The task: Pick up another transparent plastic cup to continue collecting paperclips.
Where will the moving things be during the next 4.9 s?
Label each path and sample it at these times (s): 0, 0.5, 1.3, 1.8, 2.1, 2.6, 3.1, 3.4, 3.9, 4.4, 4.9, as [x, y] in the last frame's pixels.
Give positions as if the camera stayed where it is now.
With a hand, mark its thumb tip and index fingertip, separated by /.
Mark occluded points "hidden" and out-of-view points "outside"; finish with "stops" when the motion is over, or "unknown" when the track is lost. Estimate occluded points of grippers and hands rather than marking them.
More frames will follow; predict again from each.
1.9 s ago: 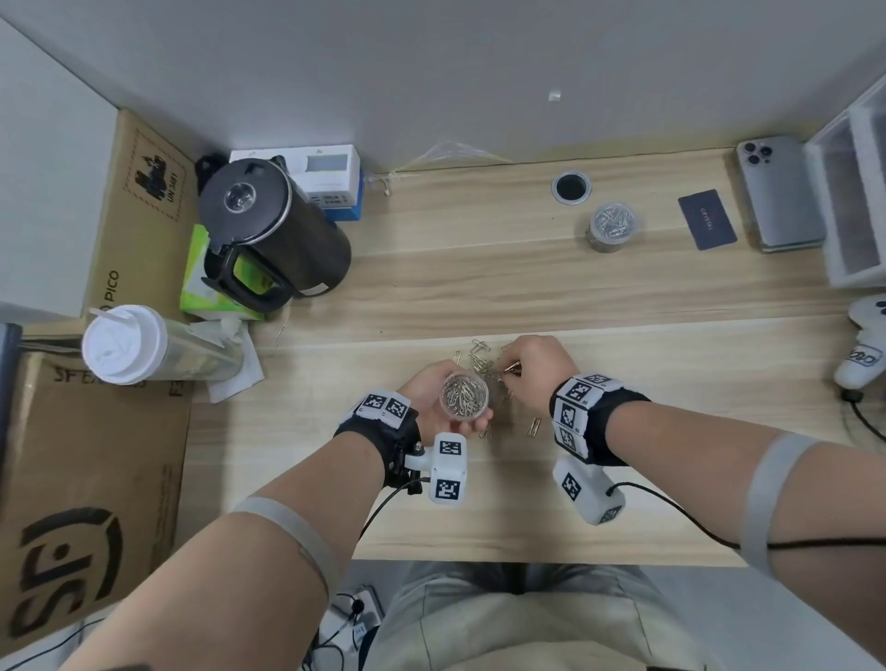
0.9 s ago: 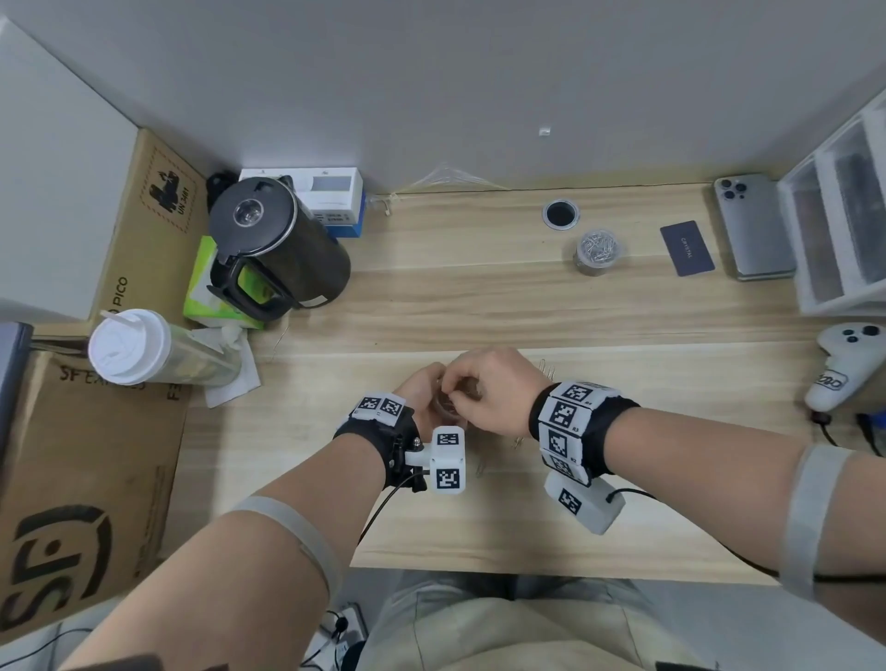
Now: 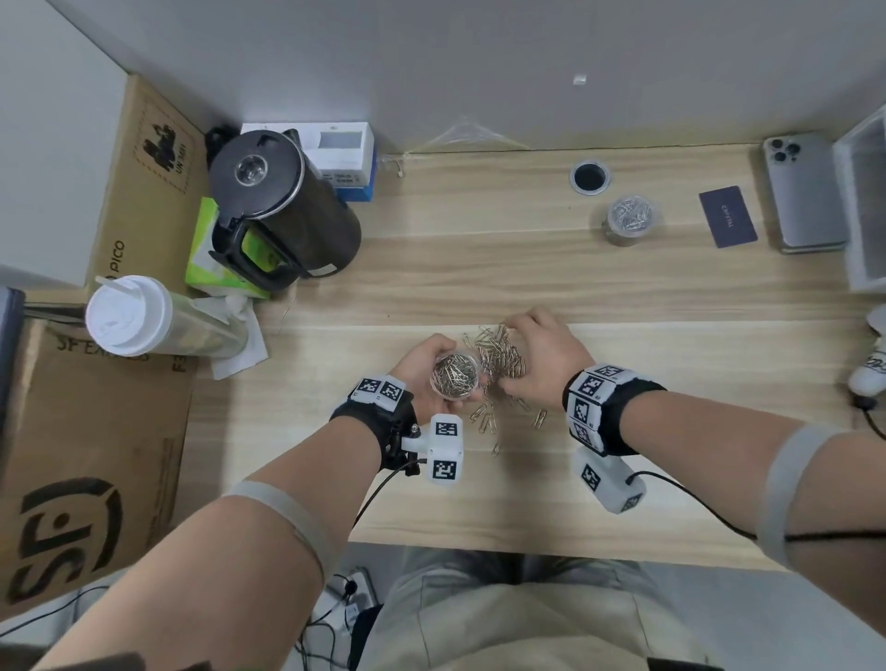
transparent plastic cup of paperclips: [455, 375] [455, 373] [447, 376] [454, 375] [454, 375] [468, 370] [466, 378] [465, 377] [428, 385] [403, 386] [408, 385]
loose metal paperclips: [497, 356] [492, 373] [479, 385] [491, 383] [499, 383] [496, 352] [514, 370] [525, 380] [502, 381] [474, 381] [477, 400]
left hand: [454, 347]/[478, 361] [458, 347]/[477, 362] [450, 352]/[475, 369] [454, 351]/[481, 366] [452, 353]/[479, 366] [465, 341]/[486, 360] [484, 355]/[488, 362] [475, 349]/[489, 372] [438, 361]/[454, 380] [409, 362]/[426, 377] [414, 358]/[430, 375]
right hand: [500, 385]/[503, 324] [481, 408]/[470, 341] [458, 413]/[456, 354] [489, 377]/[476, 373] [503, 373]/[487, 369] [487, 360]/[476, 359] [481, 382]/[471, 386] [541, 327]/[530, 321] [512, 387]/[508, 347] [468, 386]/[467, 357] [478, 399]/[470, 387]

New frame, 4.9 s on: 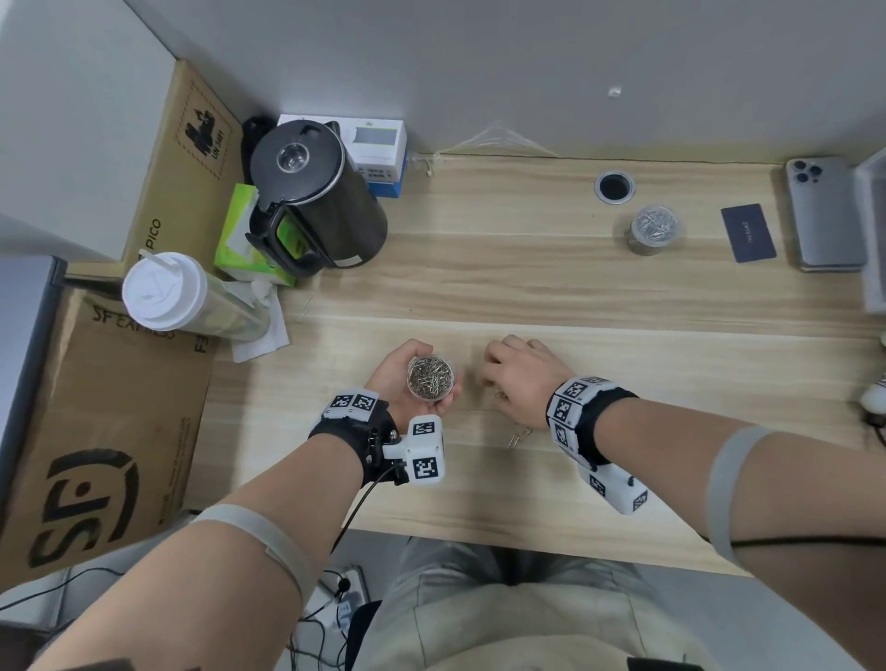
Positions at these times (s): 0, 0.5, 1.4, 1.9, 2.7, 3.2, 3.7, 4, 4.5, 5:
transparent plastic cup of paperclips: [429, 378] [445, 379] [488, 424] [508, 430] [496, 404] [507, 396] [498, 383] [503, 373] [503, 383] [474, 378]
loose metal paperclips: [498, 396] [516, 414] [545, 393] [547, 390] [539, 388] [537, 383] [549, 370] [555, 353] [546, 367] [538, 379]
left hand: [436, 352]/[452, 369] [454, 354]/[467, 372] [516, 412]/[509, 431] [534, 416]/[535, 447] [514, 384]/[523, 409] [523, 376]/[537, 401] [510, 361]/[524, 388] [518, 351]/[517, 373] [516, 353]/[521, 366] [486, 354]/[495, 379]
right hand: [497, 395]/[488, 384] [510, 440]/[503, 410] [562, 422]/[551, 361] [614, 387]/[590, 375] [541, 429]/[518, 355] [534, 398]/[521, 389] [541, 379]/[533, 376] [539, 363]/[533, 357] [523, 380]/[502, 376] [591, 380]/[583, 345]

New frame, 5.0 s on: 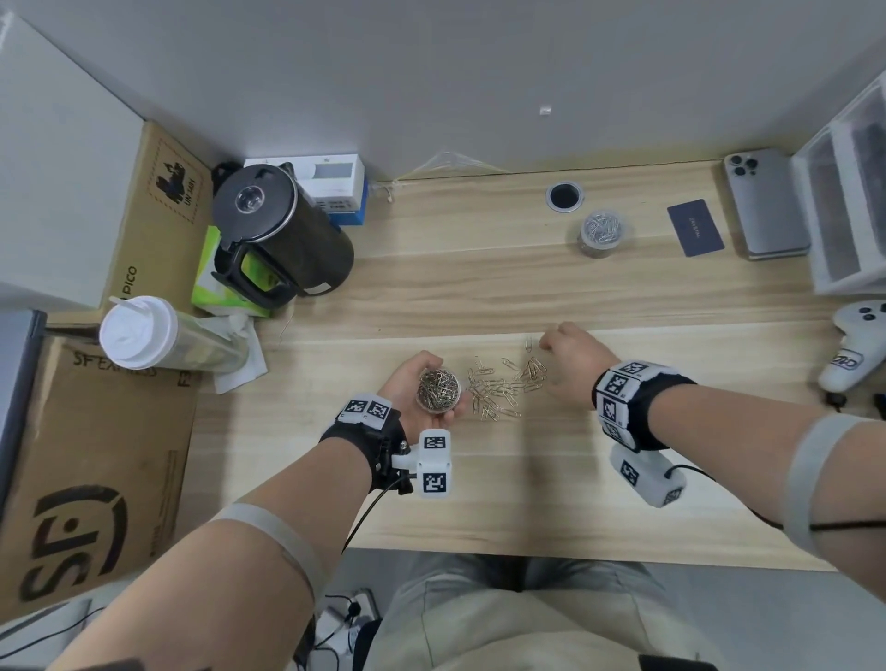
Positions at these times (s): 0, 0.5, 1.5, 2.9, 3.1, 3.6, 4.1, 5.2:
transparent plastic cup of paperclips: [439, 390] [447, 387] [451, 388] [456, 380] [441, 381] [454, 403] [436, 399] [438, 408]
loose metal paperclips: [504, 386] [497, 392] [499, 397] [464, 369] [510, 395] [500, 402] [499, 410] [502, 401]
left hand: [448, 366]/[460, 389] [457, 363]/[472, 383] [459, 363]/[477, 384] [473, 354]/[482, 364] [448, 361]/[463, 377] [468, 382]/[479, 405] [448, 378]/[461, 397] [453, 386]/[465, 408]
right hand: [553, 383]/[545, 350] [519, 376]/[526, 341] [500, 389]/[488, 389] [464, 365]/[449, 365] [490, 340]/[479, 326] [519, 404]/[500, 384] [502, 456]/[478, 378] [525, 429]/[487, 378]

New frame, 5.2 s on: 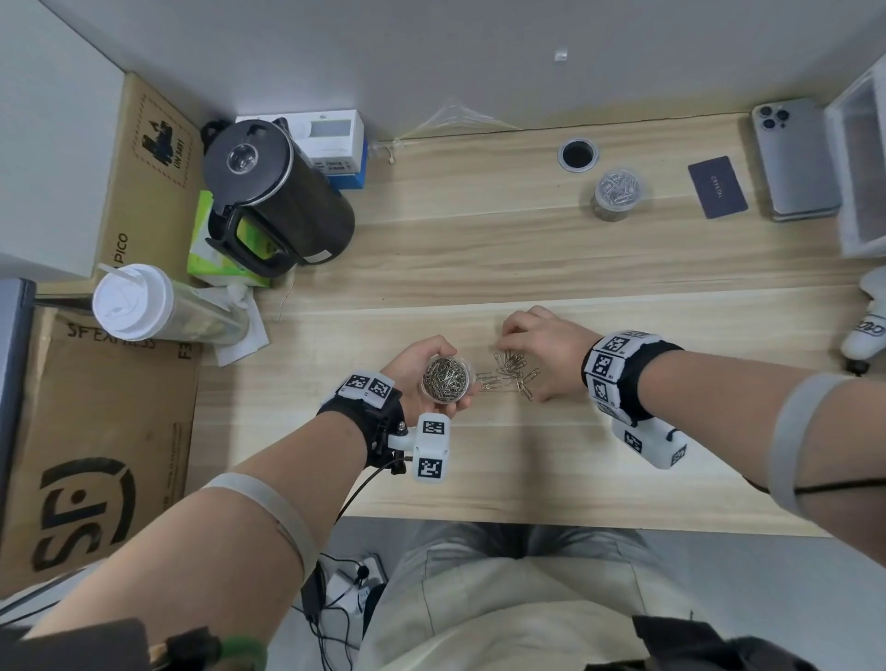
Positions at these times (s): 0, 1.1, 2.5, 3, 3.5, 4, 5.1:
loose metal paperclips: [512, 371] [501, 372] [460, 359] [505, 375] [496, 376] [494, 379] [500, 344]
left hand: [461, 356]/[474, 379] [465, 354]/[479, 377] [475, 341]/[481, 357] [446, 356]/[461, 380] [453, 364]/[468, 390] [462, 368]/[481, 395] [456, 359]/[466, 378]
right hand: [534, 400]/[495, 348] [513, 374]/[506, 365] [448, 372]/[449, 356] [540, 380]/[527, 359] [508, 386]/[495, 354] [493, 388]/[478, 374] [488, 354]/[480, 354]

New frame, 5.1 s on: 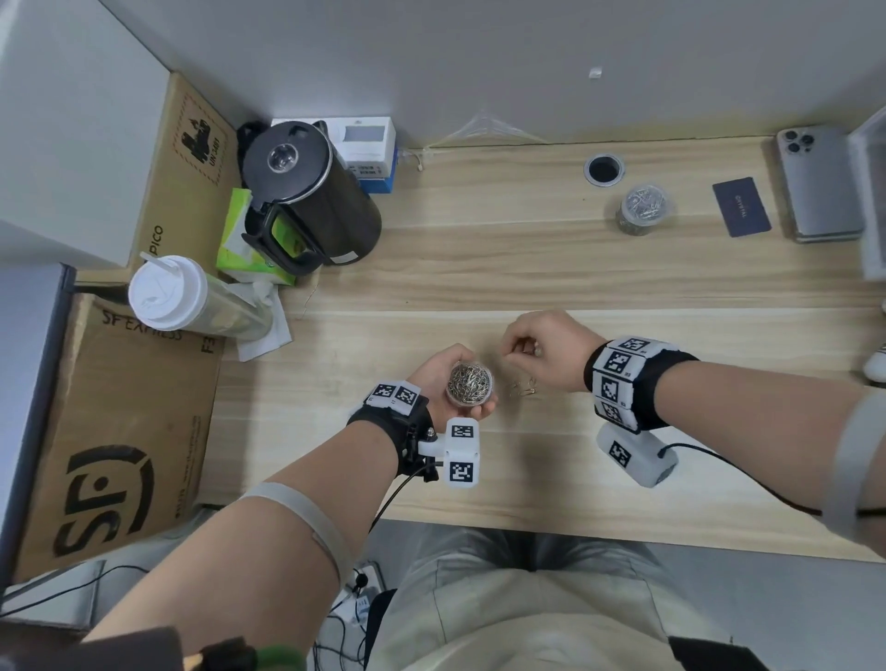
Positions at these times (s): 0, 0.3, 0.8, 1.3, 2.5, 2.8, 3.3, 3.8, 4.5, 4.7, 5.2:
transparent plastic cup of paperclips: [469, 383] [472, 383] [459, 382] [464, 384] [454, 383] [454, 383] [454, 381] [456, 382] [473, 364] [473, 361] [489, 359]
loose metal paperclips: [526, 349] [480, 368] [520, 387] [523, 384] [509, 390] [507, 397] [513, 388] [503, 393] [483, 344] [479, 358] hidden
left hand: [480, 363]/[490, 382] [489, 353]/[492, 368] [471, 361]/[483, 387] [480, 364]/[486, 390] [466, 359]/[482, 387] [466, 359]/[482, 384] [466, 357]/[481, 387] [467, 359]/[481, 386] [481, 341]/[497, 356] [483, 329]/[486, 340] [502, 337]/[523, 356]
right hand: [513, 358]/[505, 358] [472, 377]/[466, 371] [544, 380]/[527, 354] [531, 390]/[524, 373] [509, 403]/[508, 391] [505, 403]/[499, 400] [515, 408]/[493, 372] [518, 396]/[484, 375] [486, 349]/[472, 312] [479, 364]/[462, 338] [503, 340]/[508, 360]

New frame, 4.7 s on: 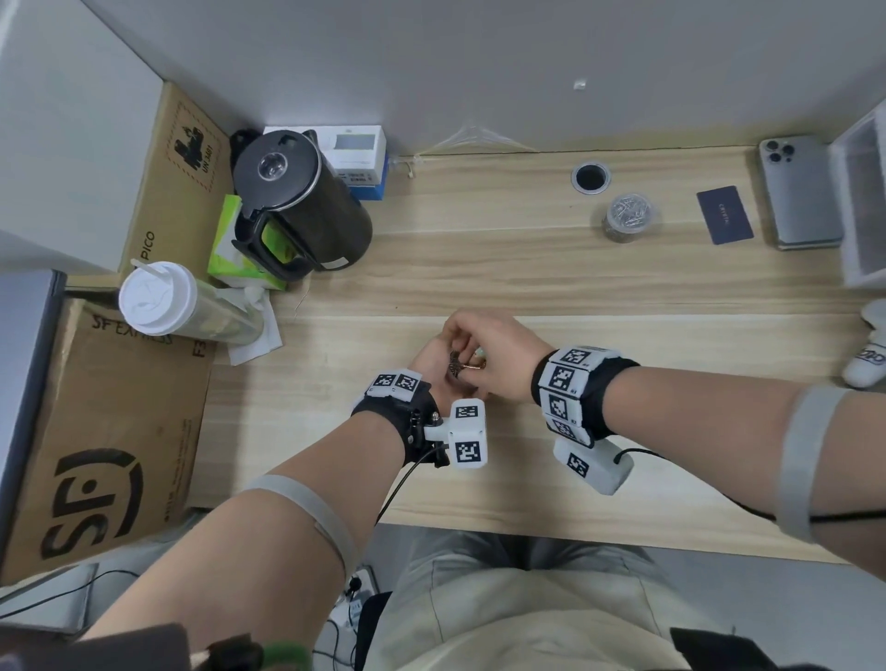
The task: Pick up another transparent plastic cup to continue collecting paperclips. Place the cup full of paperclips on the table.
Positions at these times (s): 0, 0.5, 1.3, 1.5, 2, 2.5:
transparent plastic cup of paperclips: [460, 367] [475, 365] [479, 357] [481, 359] [484, 358] [532, 302]
round transparent plastic lid: hidden hidden [481, 351] [484, 353] [486, 350] [529, 300]
left hand: [470, 335]/[472, 347] [487, 344]/[508, 362] [476, 329]/[494, 341] [470, 338]/[494, 348] [475, 347]/[494, 360] [486, 303]/[503, 324]
right hand: [465, 370]/[448, 344] [489, 346]/[493, 366] [480, 378]/[474, 342] [490, 377]/[463, 334] [468, 366]/[520, 365] [530, 326]/[539, 290]

